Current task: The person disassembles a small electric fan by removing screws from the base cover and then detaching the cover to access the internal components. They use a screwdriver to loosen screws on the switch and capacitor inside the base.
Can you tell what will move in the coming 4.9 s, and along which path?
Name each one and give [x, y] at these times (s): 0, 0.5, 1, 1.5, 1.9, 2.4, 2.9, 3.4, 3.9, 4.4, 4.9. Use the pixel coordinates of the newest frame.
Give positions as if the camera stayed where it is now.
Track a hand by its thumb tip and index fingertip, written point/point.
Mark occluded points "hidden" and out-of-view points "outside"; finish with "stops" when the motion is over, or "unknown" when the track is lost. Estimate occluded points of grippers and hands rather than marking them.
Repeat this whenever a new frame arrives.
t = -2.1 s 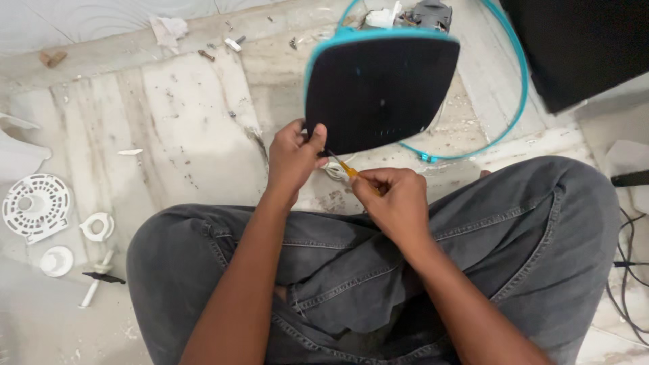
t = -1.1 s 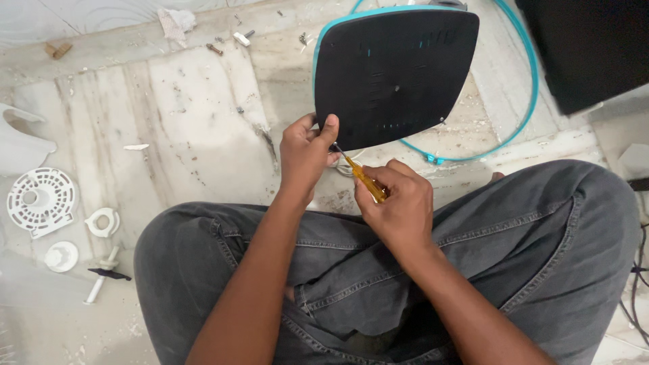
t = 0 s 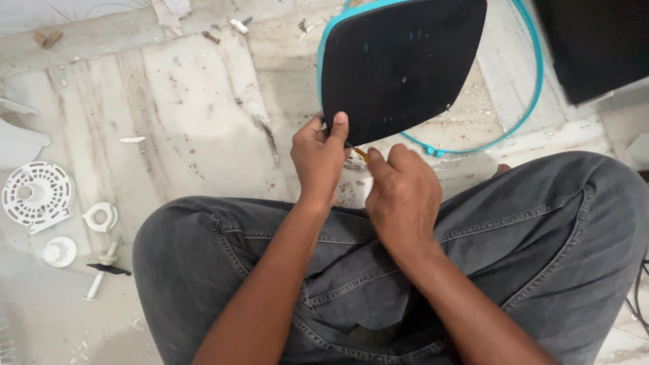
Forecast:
teal fan base with black bottom cover: [402, 71] [394, 60] [398, 66] [389, 59] [393, 60] stops
small silver screw: [448, 106] [457, 87] [450, 97] [455, 88] stops
left hand: [344, 111]/[347, 118] [336, 106]/[345, 112] [343, 111]/[348, 120] [332, 107]/[334, 136] [336, 108]/[345, 120] [339, 109]/[344, 118] [341, 110]/[346, 112] stops
right hand: [375, 165]/[370, 149] [369, 159]/[369, 150] [375, 172]/[361, 156] [373, 157]/[381, 142] [371, 169]/[369, 161] [352, 169]/[370, 151] [368, 165]/[363, 151] [377, 162]/[400, 127] [362, 169]/[381, 140] [364, 175]/[380, 145] [361, 175]/[382, 145]

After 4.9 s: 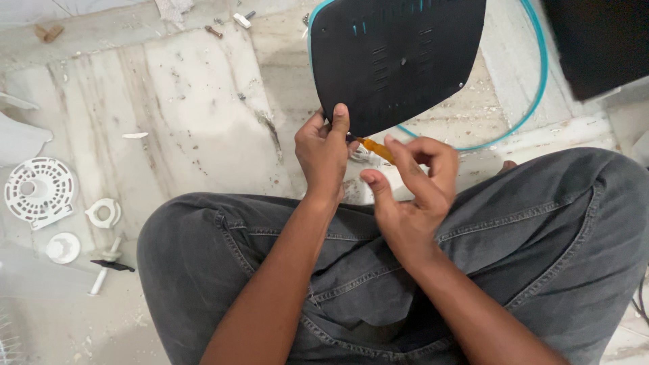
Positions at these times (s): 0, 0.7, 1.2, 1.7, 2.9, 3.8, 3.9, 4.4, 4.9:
teal fan base with black bottom cover: [400, 58] [400, 58] [400, 58] [399, 58] [416, 75] [396, 79] [391, 78] [379, 79] [379, 79]
small silver screw: [350, 134] [350, 134] [350, 133] [349, 133] [360, 141] [356, 139] [353, 139] [346, 145] [336, 149]
small silver screw: [461, 85] [461, 84] [460, 84] [460, 84] [448, 111] hidden hidden hidden hidden
left hand: [342, 104]/[348, 108] [342, 104]/[348, 107] [343, 103]/[349, 108] [342, 103]/[347, 105] [362, 115]/[359, 108] [339, 113]/[325, 104] [335, 113]/[322, 106] [333, 139]/[319, 164] [329, 140]/[327, 144]
right hand: [366, 171]/[388, 140] [378, 158]/[396, 134] [378, 161]/[396, 139] [391, 160]/[386, 128] [359, 142]/[363, 142] [360, 140]/[359, 141] [359, 140]/[356, 141] [353, 145]/[352, 147] [342, 148]/[344, 147]

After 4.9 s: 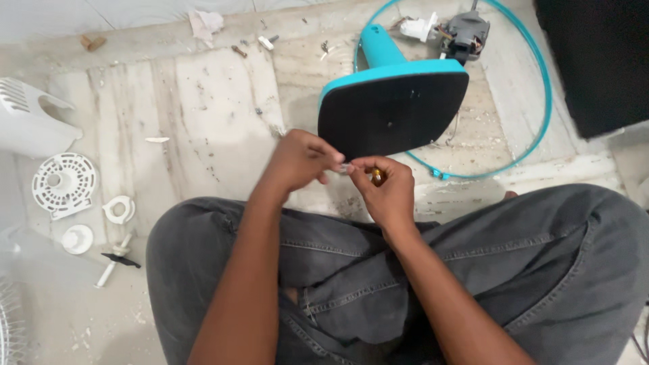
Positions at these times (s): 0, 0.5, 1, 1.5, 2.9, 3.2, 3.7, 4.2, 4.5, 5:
teal fan base with black bottom cover: [391, 107] [391, 107] [391, 107] [391, 107] [391, 107] [392, 108] [370, 107] [350, 79] [322, 91] [306, 86]
yellow-handled screwdriver: [376, 175] [367, 178] [364, 178] [364, 178] [371, 174] [432, 127] [530, 121] [423, 108] [398, 116] [405, 139]
small silver screw: [345, 167] [233, 99] [242, 105] [249, 108] [251, 110] [251, 110] [251, 110] [251, 110] hidden hidden
small silver screw: hidden hidden hidden hidden hidden hidden [394, 163] [409, 135] [387, 138] [372, 132]
left hand: [338, 159]/[336, 162] [229, 101]/[233, 94] [238, 106]/[240, 100] [247, 111]/[245, 105] [328, 170]/[315, 134] [336, 146]/[325, 143] [305, 125]/[302, 125] [336, 121]/[327, 105] [379, 139]/[353, 117] [368, 136]/[333, 121]
right hand: [350, 166]/[352, 166] [343, 173]/[344, 173] [339, 175]/[341, 173] [339, 176]/[340, 173] [368, 160]/[378, 136] [462, 125]/[461, 134] [510, 142]/[510, 127] [422, 127]/[412, 127] [399, 134]/[397, 128] [411, 149]/[416, 135]

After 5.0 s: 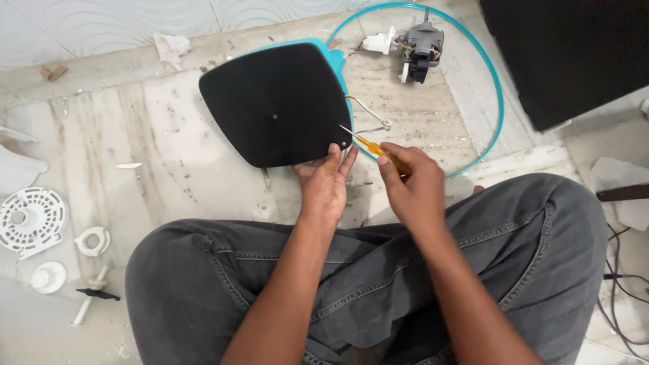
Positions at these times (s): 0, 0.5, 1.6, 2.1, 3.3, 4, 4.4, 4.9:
teal fan base with black bottom cover: [276, 106] [297, 113] [306, 111] [312, 109] [309, 110] [319, 110] [310, 111] [314, 111]
yellow-handled screwdriver: [375, 149] [388, 185] [385, 182] [388, 173] stops
small silver screw: [344, 144] [362, 156] [366, 158] stops
left hand: [340, 148]/[305, 137] [357, 161]/[318, 143] [361, 157]/[319, 147] [367, 158]/[319, 148] stops
right hand: [382, 158]/[385, 144] [390, 190]/[395, 182] [384, 192]/[387, 176] [386, 177]/[394, 169] [382, 178]/[391, 166] [394, 181]/[388, 168] [398, 166]/[406, 153] [388, 178]/[394, 173]

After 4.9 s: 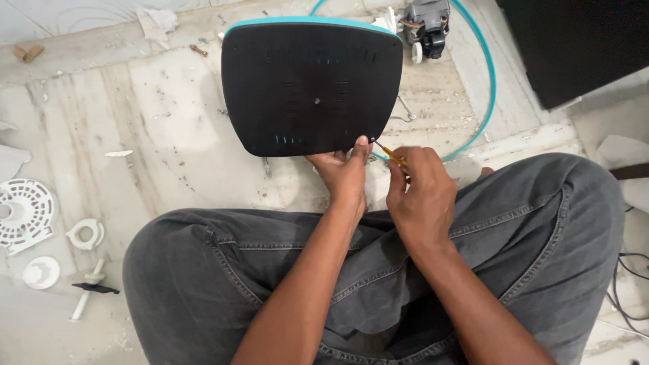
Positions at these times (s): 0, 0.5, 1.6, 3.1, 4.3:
teal fan base with black bottom cover: [312, 89] [311, 90] [312, 92] [306, 97] [336, 103]
yellow-handled screwdriver: [393, 157] [394, 156] [398, 158] [399, 138] [414, 147]
small silver screw: [373, 140] [373, 140] [373, 141] [373, 138] [382, 152]
left hand: [367, 142]/[315, 128] [367, 142]/[314, 128] [368, 143]/[316, 131] [367, 141]/[327, 132] [376, 155]/[338, 138]
right hand: [393, 163]/[399, 157] [406, 152]/[407, 141] [396, 162]/[404, 145] [415, 144]/[405, 137] [385, 152]/[390, 152]

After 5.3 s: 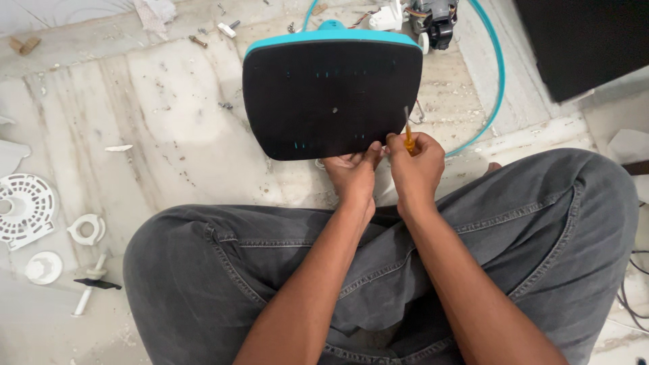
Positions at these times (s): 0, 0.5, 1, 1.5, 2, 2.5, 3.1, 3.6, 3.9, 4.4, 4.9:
teal fan base with black bottom cover: [333, 95] [334, 96] [334, 99] [308, 104] [326, 107] [338, 112] [327, 114] stops
yellow-handled screwdriver: [410, 140] [411, 143] [416, 146] [400, 145] [396, 143] [408, 142] [374, 153] [380, 110] [390, 108] [386, 112] [415, 96]
small silver screw: [385, 146] [387, 146] [385, 146] [380, 143] [382, 136] [386, 132] [336, 147] [202, 114] [199, 108] stops
left hand: [380, 147]/[343, 131] [381, 148]/[342, 134] [381, 149]/[342, 134] [369, 138]/[368, 140] [375, 141]/[382, 156] [373, 131]/[384, 139] [335, 148]/[335, 146] [196, 114]/[200, 117] [196, 112]/[192, 117] [200, 102]/[194, 105] [196, 90]/[194, 92]
right hand: [392, 137]/[394, 146] [394, 136]/[396, 143] [390, 145]/[395, 146] [382, 145]/[398, 132] [386, 143]/[414, 93] [393, 133]/[414, 107] [333, 153]/[342, 151] [353, 103]/[353, 97] [362, 98]/[363, 92] [358, 100]/[360, 94] [385, 77]/[388, 73]

